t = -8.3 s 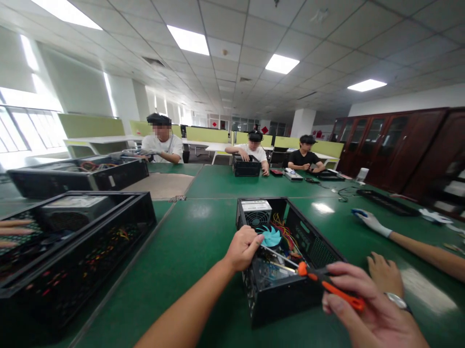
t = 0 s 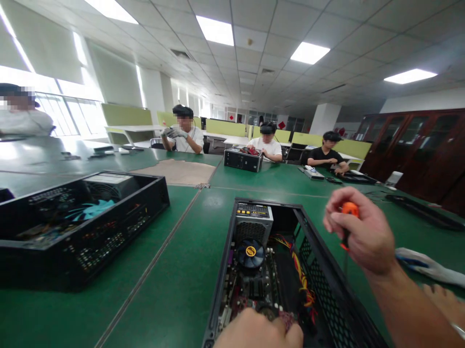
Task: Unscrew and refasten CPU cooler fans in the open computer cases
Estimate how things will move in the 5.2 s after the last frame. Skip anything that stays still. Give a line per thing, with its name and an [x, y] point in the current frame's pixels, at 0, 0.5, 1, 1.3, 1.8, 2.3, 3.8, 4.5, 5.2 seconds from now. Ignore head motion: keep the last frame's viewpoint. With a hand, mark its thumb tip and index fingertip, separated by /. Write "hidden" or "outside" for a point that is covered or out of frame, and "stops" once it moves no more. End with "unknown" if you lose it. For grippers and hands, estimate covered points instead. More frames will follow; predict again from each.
orange-handled screwdriver: [348, 227] hidden hidden hidden [265, 252] [246, 283] stops
black computer case with dark yellow-label fan: hidden hidden [245, 185] [238, 170] stops

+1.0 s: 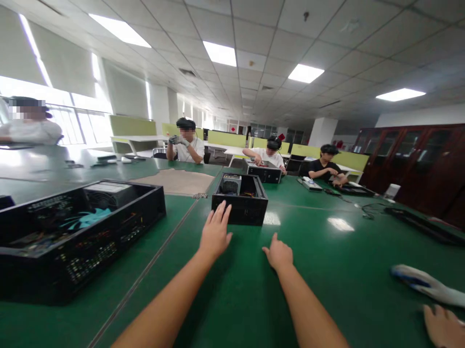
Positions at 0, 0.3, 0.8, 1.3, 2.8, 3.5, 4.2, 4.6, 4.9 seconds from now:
orange-handled screwdriver: hidden hidden [262, 268] [242, 302] stops
black computer case with dark yellow-label fan: [240, 198] [235, 184] stops
left hand: [234, 239]/[239, 216] [235, 261]/[234, 240] [242, 260]/[246, 253] [244, 255]/[245, 257] [250, 266]/[247, 271] stops

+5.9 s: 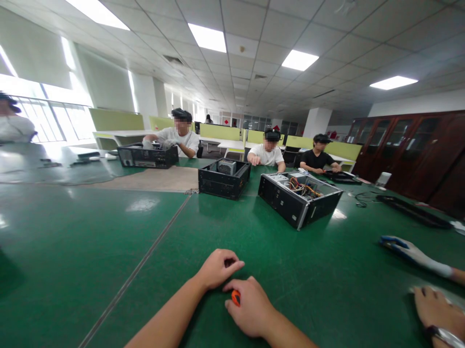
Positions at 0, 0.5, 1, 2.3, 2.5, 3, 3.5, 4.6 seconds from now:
orange-handled screwdriver: [235, 298] [236, 297] [236, 296] [236, 297] [236, 297] [236, 297] [236, 297] [245, 295]
left hand: [243, 263]/[239, 269] [244, 264]/[239, 270] [244, 264]/[239, 270] [244, 264]/[238, 271] [244, 265]/[238, 271] [244, 265]/[238, 272] [237, 252]/[231, 269] [287, 206]/[284, 194]
right hand: [228, 303]/[223, 292] [228, 304]/[224, 292] [229, 304]/[224, 292] [228, 303]/[223, 293] [228, 304]/[224, 293] [228, 303]/[224, 292] [228, 303]/[224, 292] [344, 279]/[330, 281]

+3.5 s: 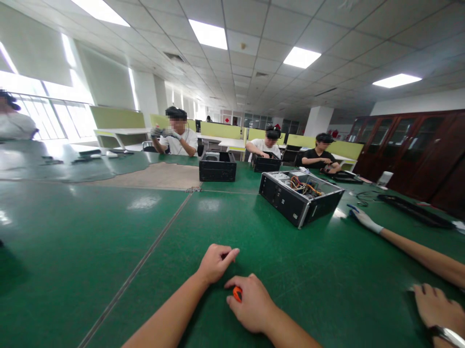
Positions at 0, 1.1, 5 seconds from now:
silver-edged computer case with red fan: [302, 197] [297, 193] [193, 303]
left hand: [239, 250]/[232, 267] [289, 204]/[285, 193] unknown
right hand: [229, 300]/[225, 289] [345, 277]/[331, 279] [300, 263]/[288, 258]

